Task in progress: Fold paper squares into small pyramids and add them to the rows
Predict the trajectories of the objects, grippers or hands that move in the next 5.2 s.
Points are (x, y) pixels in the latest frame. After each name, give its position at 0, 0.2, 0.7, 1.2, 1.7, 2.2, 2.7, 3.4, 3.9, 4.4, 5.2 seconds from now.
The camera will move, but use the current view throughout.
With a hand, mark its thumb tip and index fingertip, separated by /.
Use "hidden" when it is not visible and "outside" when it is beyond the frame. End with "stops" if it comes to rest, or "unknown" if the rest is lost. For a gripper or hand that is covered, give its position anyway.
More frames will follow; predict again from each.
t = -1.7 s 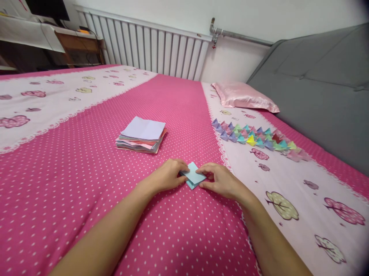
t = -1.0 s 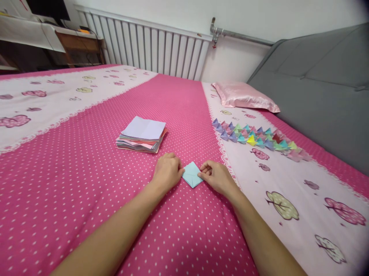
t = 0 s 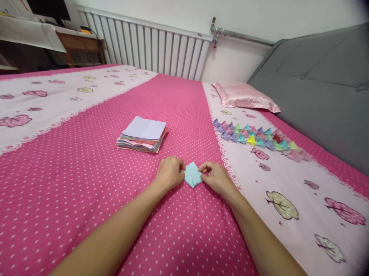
light blue origami paper: (193, 175) (193, 175) (194, 174) (197, 159) (197, 156) (198, 163) (193, 170) stops
left hand: (180, 171)/(184, 170) (176, 171)/(183, 171) (175, 170)/(183, 170) (177, 160)/(182, 153) (200, 168)/(200, 163) (183, 163)/(189, 162) (179, 170)/(187, 170) (184, 176)/(192, 171) (188, 169)/(185, 171) (183, 167)/(186, 167) (178, 166)/(184, 166)
right hand: (203, 175)/(199, 171) (206, 176)/(201, 171) (209, 167)/(201, 166) (202, 164)/(201, 156) (196, 165)/(196, 160) (202, 161)/(203, 158) (210, 175)/(198, 172) (201, 174)/(199, 171) (201, 169)/(202, 173) (199, 168)/(196, 166) (206, 173)/(198, 168)

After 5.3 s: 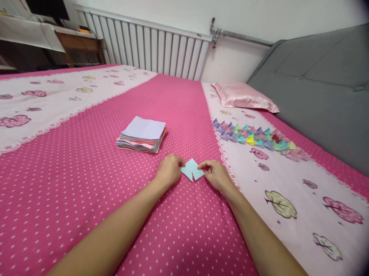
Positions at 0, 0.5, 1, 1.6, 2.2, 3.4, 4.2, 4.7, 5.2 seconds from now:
light blue origami paper: (192, 170) (193, 170) (195, 160) (199, 159) (191, 157) (190, 160) (188, 158) (197, 163) (200, 168)
left hand: (176, 166)/(183, 166) (174, 166)/(183, 165) (180, 168)/(191, 157) (198, 177)/(200, 161) (195, 165)/(193, 167) (197, 166)/(194, 168) (194, 161)/(191, 162) (194, 161)/(193, 164) (196, 165)/(196, 162)
right hand: (208, 173)/(198, 168) (208, 177)/(195, 163) (203, 158)/(200, 163) (206, 158)/(206, 159) (202, 159)/(199, 160) (197, 166)/(192, 166) (204, 160)/(201, 163) (200, 164)/(199, 159) (202, 165)/(197, 161)

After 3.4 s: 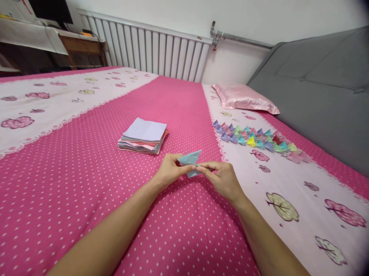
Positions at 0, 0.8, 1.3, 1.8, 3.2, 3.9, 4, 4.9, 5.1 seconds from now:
light blue origami paper: (191, 162) (189, 159) (198, 164) (201, 170) (201, 163) (199, 163) (198, 163) (194, 161) (194, 160)
left hand: (198, 167)/(195, 169) (195, 162)/(192, 164) (195, 162)/(194, 165) (197, 166)/(197, 164) (197, 164)/(199, 161) (198, 169)/(200, 167) (198, 168)/(201, 165) (190, 162)/(192, 159) (190, 162)/(191, 158)
right hand: (199, 167)/(193, 168) (205, 161)/(202, 164) (201, 165)/(200, 160) (203, 166)/(198, 163) (204, 163)/(203, 162) (202, 163)/(201, 160) (203, 163)/(203, 159) (206, 160)/(204, 152) (205, 159)/(203, 153)

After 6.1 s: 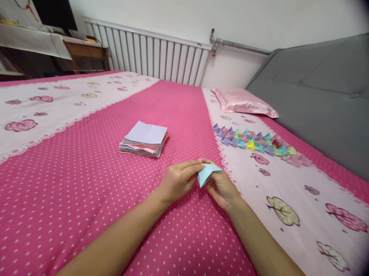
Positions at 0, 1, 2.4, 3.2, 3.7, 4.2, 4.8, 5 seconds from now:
light blue origami paper: (206, 172) (194, 166) (202, 173) (202, 180) (193, 167) (197, 169) (201, 168) (202, 168)
left hand: (198, 175)/(209, 168) (197, 164)/(202, 161) (210, 182)/(208, 184) (204, 172)/(201, 180) (194, 162)/(193, 168) (195, 164)/(196, 171) (201, 171)/(203, 169) (204, 169)/(206, 169)
right hand: (201, 170)/(201, 161) (200, 171)/(194, 157) (204, 164)/(202, 164) (201, 168)/(199, 170) (202, 170)/(193, 164) (200, 173)/(194, 167) (202, 168)/(199, 168) (201, 167)/(199, 168)

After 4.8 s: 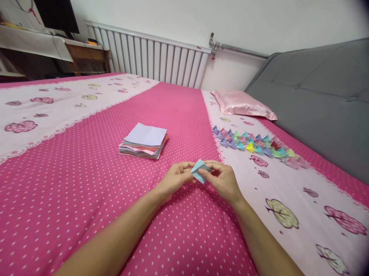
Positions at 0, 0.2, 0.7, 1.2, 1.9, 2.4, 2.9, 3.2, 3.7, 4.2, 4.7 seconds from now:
light blue origami paper: (200, 170) (201, 170) (199, 168) (197, 174) (197, 169) (199, 166) (200, 166) (199, 164) (194, 159) (201, 165) (204, 169)
left hand: (200, 173)/(202, 171) (203, 171)/(205, 171) (200, 166)/(203, 169) (200, 169)/(199, 174) (195, 163)/(197, 169) (203, 172)/(199, 176) (203, 173)/(199, 176) (202, 170)/(198, 174) (197, 165)/(193, 170) (203, 172)/(199, 177) (205, 176)/(197, 183)
right hand: (201, 170)/(198, 170) (201, 170)/(198, 170) (203, 166)/(208, 162) (199, 171)/(205, 163) (194, 174)/(196, 165) (203, 166)/(203, 162) (202, 169)/(198, 167) (202, 170)/(199, 169) (208, 168)/(204, 169) (201, 168)/(198, 169) (200, 170)/(198, 172)

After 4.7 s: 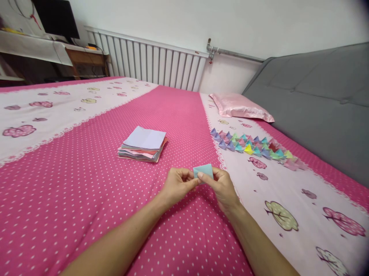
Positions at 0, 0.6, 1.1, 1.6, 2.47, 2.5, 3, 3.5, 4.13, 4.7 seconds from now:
light blue origami paper: (203, 172) (202, 173) (200, 169) (200, 167) (197, 164) (197, 164) (198, 165) (199, 173) (198, 175) (195, 170)
left hand: (204, 179)/(196, 186) (204, 180)/(198, 186) (202, 175)/(201, 176) (199, 172)/(198, 163) (196, 168)/(195, 166) (196, 168)/(195, 166) (195, 168)/(195, 160) (196, 170)/(199, 167) (204, 176)/(199, 177) (195, 171)/(194, 174)
right hand: (199, 173)/(198, 175) (201, 170)/(199, 170) (199, 171)/(198, 168) (204, 170)/(201, 167) (202, 170)/(200, 168) (202, 170)/(200, 168) (202, 169)/(203, 165) (200, 170)/(201, 161) (202, 168)/(201, 170) (197, 171)/(196, 174)

